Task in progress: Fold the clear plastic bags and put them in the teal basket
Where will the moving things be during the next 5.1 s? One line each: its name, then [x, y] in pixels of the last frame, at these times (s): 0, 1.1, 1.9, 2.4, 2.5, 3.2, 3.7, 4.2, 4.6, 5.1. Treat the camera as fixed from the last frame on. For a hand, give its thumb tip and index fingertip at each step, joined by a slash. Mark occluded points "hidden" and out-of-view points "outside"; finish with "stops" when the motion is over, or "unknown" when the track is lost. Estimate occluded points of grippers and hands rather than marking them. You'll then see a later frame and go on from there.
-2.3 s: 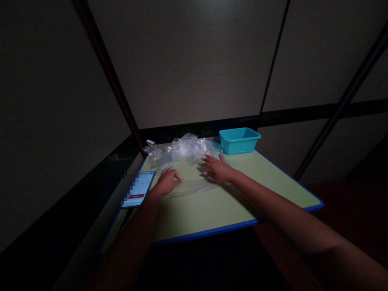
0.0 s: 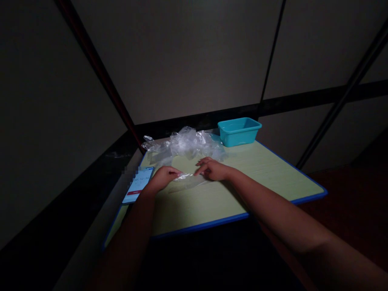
left hand: [181, 176]/[183, 175] [180, 179]/[183, 176] [180, 182]/[185, 179] [181, 183]/[186, 181] [181, 184]/[186, 181] [179, 181]/[183, 179] [181, 178]/[181, 180] stops

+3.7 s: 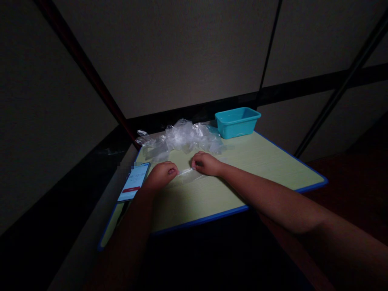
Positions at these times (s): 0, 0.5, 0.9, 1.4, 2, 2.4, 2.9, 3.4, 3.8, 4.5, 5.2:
right hand: [196, 168]/[193, 168] [196, 167]/[193, 168] [194, 168]/[190, 166] [192, 170]/[192, 172] [191, 171]/[189, 174] [191, 172]/[189, 174] [190, 170]/[190, 172] [190, 172]/[189, 174] [190, 173]/[188, 174] unknown

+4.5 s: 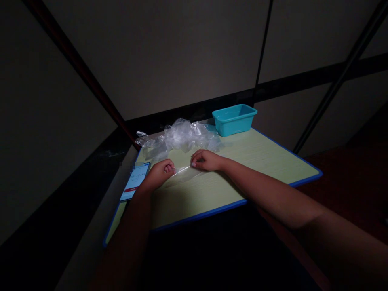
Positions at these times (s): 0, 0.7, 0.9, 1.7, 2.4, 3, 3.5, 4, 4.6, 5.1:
left hand: [177, 172]/[174, 171] [175, 175]/[174, 173] [174, 174]/[174, 173] [175, 174]/[179, 174] [179, 172]/[181, 171] [177, 173]/[182, 170] [177, 175]/[183, 172] [177, 175]/[183, 172] [177, 175]/[181, 174] [178, 174]/[176, 172]

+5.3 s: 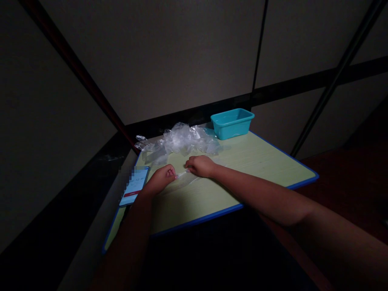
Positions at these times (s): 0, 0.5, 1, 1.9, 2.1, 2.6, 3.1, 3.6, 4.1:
left hand: [177, 177]/[175, 176] [176, 175]/[175, 174] [172, 177]/[170, 176] [172, 182]/[172, 181] [172, 183]/[172, 182] [173, 184]/[172, 183] [173, 171]/[173, 169] [177, 180]/[174, 178] [174, 180]/[174, 180]
right hand: [189, 170]/[186, 168] [187, 171]/[184, 173] [188, 172]/[185, 173] [190, 172]/[185, 172] [190, 172]/[184, 173] [191, 173]/[184, 174] [193, 173]/[184, 176] [192, 172]/[184, 176] [193, 173]/[182, 173]

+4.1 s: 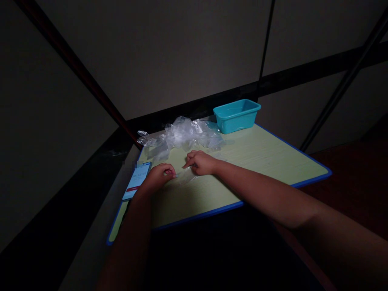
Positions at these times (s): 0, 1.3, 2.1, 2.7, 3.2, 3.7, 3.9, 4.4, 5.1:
clear plastic bag: [185, 175] [184, 176] [192, 173] stops
left hand: [175, 175]/[175, 176] [174, 171]/[174, 172] [197, 170]/[191, 158] [204, 177]/[193, 166] [203, 181]/[191, 169] [203, 176]/[190, 167] [202, 176]/[188, 168] [202, 185]/[195, 171] [197, 185]/[191, 175]
right hand: [194, 168]/[183, 169] [189, 171]/[190, 171] [192, 174]/[192, 172] [192, 171]/[194, 171] [191, 171]/[195, 172] [194, 172]/[193, 173] [194, 171]/[193, 172] [193, 171]/[192, 173] [194, 171]/[186, 171]

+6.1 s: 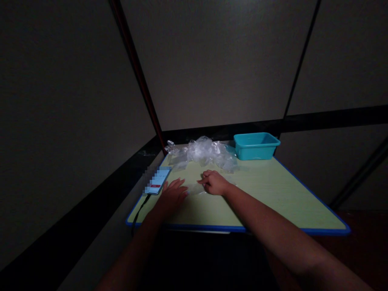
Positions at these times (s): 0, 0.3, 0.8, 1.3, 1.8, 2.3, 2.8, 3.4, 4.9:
left hand: [185, 193]/[188, 190] [184, 194]/[187, 192] [182, 191]/[186, 186] [182, 190]/[185, 188] [180, 190]/[183, 188] [206, 193]/[200, 180] [207, 190]/[199, 178] [194, 194]/[189, 185] [195, 194]/[188, 185]

